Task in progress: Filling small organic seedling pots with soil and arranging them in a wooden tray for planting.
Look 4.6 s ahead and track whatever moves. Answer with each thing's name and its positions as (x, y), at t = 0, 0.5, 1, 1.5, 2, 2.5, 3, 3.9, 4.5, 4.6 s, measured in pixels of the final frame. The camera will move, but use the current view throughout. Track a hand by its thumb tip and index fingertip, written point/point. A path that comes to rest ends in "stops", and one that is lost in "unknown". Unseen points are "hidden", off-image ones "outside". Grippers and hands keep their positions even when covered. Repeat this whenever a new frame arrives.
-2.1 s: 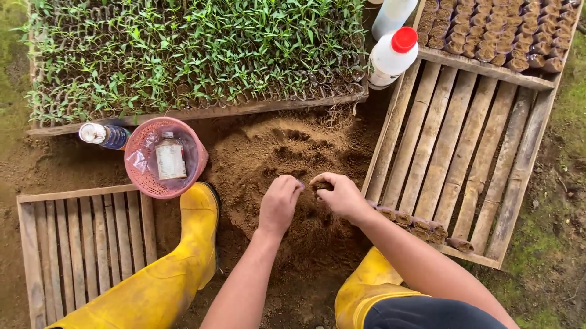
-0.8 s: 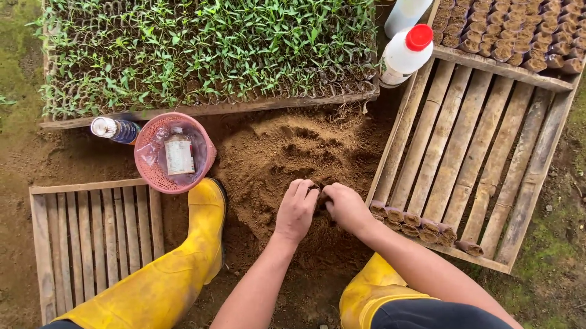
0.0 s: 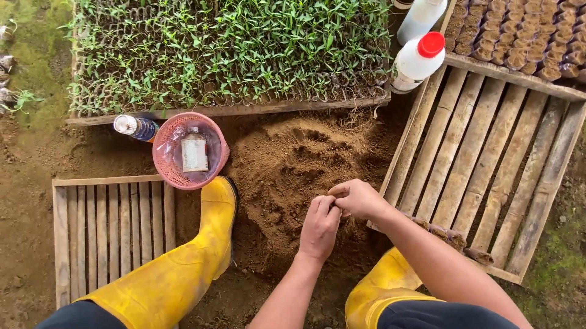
small purple plastic seedling pot: (330, 196) (333, 199) (330, 200) (335, 200) (336, 203) (319, 188) (322, 189) (331, 192) stops
left hand: (340, 208)/(337, 212) (309, 192)/(314, 183) (299, 183)/(333, 182) (312, 179)/(343, 182) (316, 179)/(346, 183) (285, 175)/(317, 171) (292, 175)/(323, 174) (312, 177)/(341, 178) stops
right hand: (340, 204)/(327, 194) (342, 200)/(327, 195) (333, 198)/(334, 196) (336, 203)/(338, 194) (332, 199)/(338, 192) (331, 223)/(328, 204) (332, 200)/(324, 194) (325, 200)/(332, 189) (331, 198)/(333, 188) (331, 197)/(333, 188)

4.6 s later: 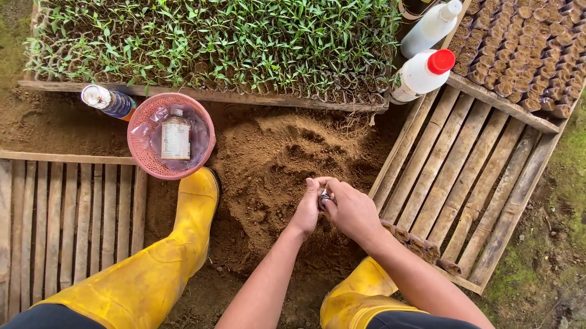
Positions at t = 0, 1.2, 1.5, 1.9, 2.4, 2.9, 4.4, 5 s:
small purple plastic seedling pot: (324, 198) (307, 189) (311, 190) (315, 191) (325, 200) (323, 201) (329, 206) (326, 208)
left hand: (307, 178)/(334, 179) (277, 173)/(312, 175) (279, 173)/(315, 175) (290, 175)/(323, 179) (309, 180)/(338, 194) (309, 179)/(337, 197) (338, 210)/(345, 199) (342, 215)/(345, 201)
right hand: (324, 203)/(327, 195) (316, 211)/(317, 199) (326, 211)/(322, 207) (324, 201)/(317, 196) (326, 202)/(334, 198) (323, 212)/(332, 201) (325, 210)/(333, 188) (328, 210)/(329, 179)

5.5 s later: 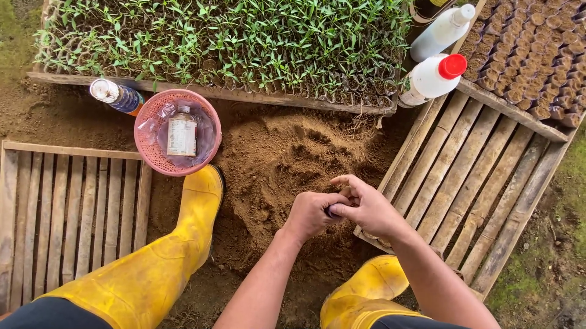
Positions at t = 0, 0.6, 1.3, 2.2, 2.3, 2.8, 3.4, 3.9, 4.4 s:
small purple plastic seedling pot: (331, 211) (319, 193) (320, 196) (334, 205) (333, 206) (332, 200) (333, 202) (330, 202) (331, 197)
left hand: (344, 213)/(348, 204) (332, 198)/(332, 185) (327, 202)/(334, 185) (344, 217)/(349, 201) (343, 218)/(350, 199) (343, 206)/(342, 196) (339, 207)/(344, 193) (344, 208)/(349, 194) (340, 197)/(341, 189)
right hand: (332, 211)/(332, 182) (331, 221)/(330, 214) (330, 205)/(321, 198) (334, 206)/(340, 180) (335, 208)/(338, 184) (332, 201)/(334, 176) (335, 201)/(334, 176) (330, 202)/(330, 175) (337, 196)/(339, 174)

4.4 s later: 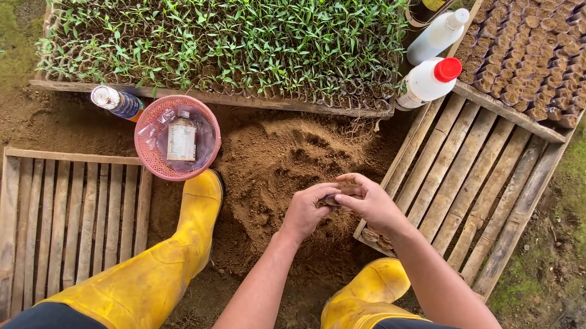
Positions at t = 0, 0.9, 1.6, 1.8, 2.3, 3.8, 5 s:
small purple plastic seedling pot: (330, 200) (331, 202) (334, 203) (333, 203) (317, 193) (308, 187) (307, 188)
left hand: (338, 200)/(340, 192) (345, 214)/(343, 186) (343, 209)/(350, 199) (342, 211)/(348, 199) (336, 196)/(333, 183) (324, 193)/(323, 175) (322, 197)/(322, 177)
right hand: (335, 199)/(337, 177) (339, 202)/(338, 199) (336, 207)/(341, 197) (334, 207)/(341, 197) (323, 210)/(323, 203) (338, 198)/(324, 186) (323, 215)/(330, 205)

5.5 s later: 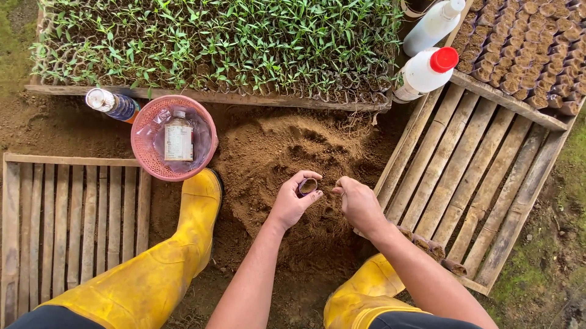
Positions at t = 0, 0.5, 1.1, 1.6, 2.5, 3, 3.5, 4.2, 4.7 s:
small purple plastic seedling pot: (307, 186) (309, 188) (311, 188) (315, 192) (321, 194) stops
left hand: (322, 195)/(321, 177) (324, 196)/(323, 178) (321, 198)/(325, 175) (316, 205)/(326, 181) (320, 206)/(332, 183) (319, 208)/(332, 185) (321, 207)/(332, 186) (327, 209)/(333, 187) (326, 207)/(332, 187)
right hand: (334, 190)/(338, 195) (337, 191)/(329, 191) (334, 207)/(327, 205) (327, 199)/(317, 196) (339, 196)/(331, 193) (338, 195)/(331, 194) (330, 203)/(329, 196) (332, 198)/(339, 203) (340, 198)/(333, 200)

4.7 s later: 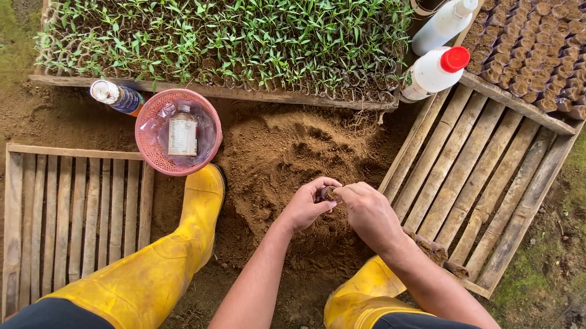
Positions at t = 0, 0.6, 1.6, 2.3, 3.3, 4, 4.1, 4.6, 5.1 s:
small purple plastic seedling pot: (328, 194) (325, 195) (336, 201) (315, 187) (321, 195) (335, 200) stops
left hand: (330, 205)/(337, 186) (334, 207)/(340, 184) (341, 213)/(348, 195) (332, 196)/(331, 177) (333, 206)/(339, 192) (347, 213)/(353, 199) (346, 211)/(352, 197) (349, 209)/(351, 189) (354, 208)/(355, 190)
right hand: (345, 197)/(338, 199) (339, 199)/(329, 193) (337, 201)/(339, 182) (336, 201)/(326, 194) (333, 204)/(324, 201) (333, 199)/(335, 181) (336, 201)/(336, 182) (337, 199)/(336, 176) (336, 202)/(336, 174)

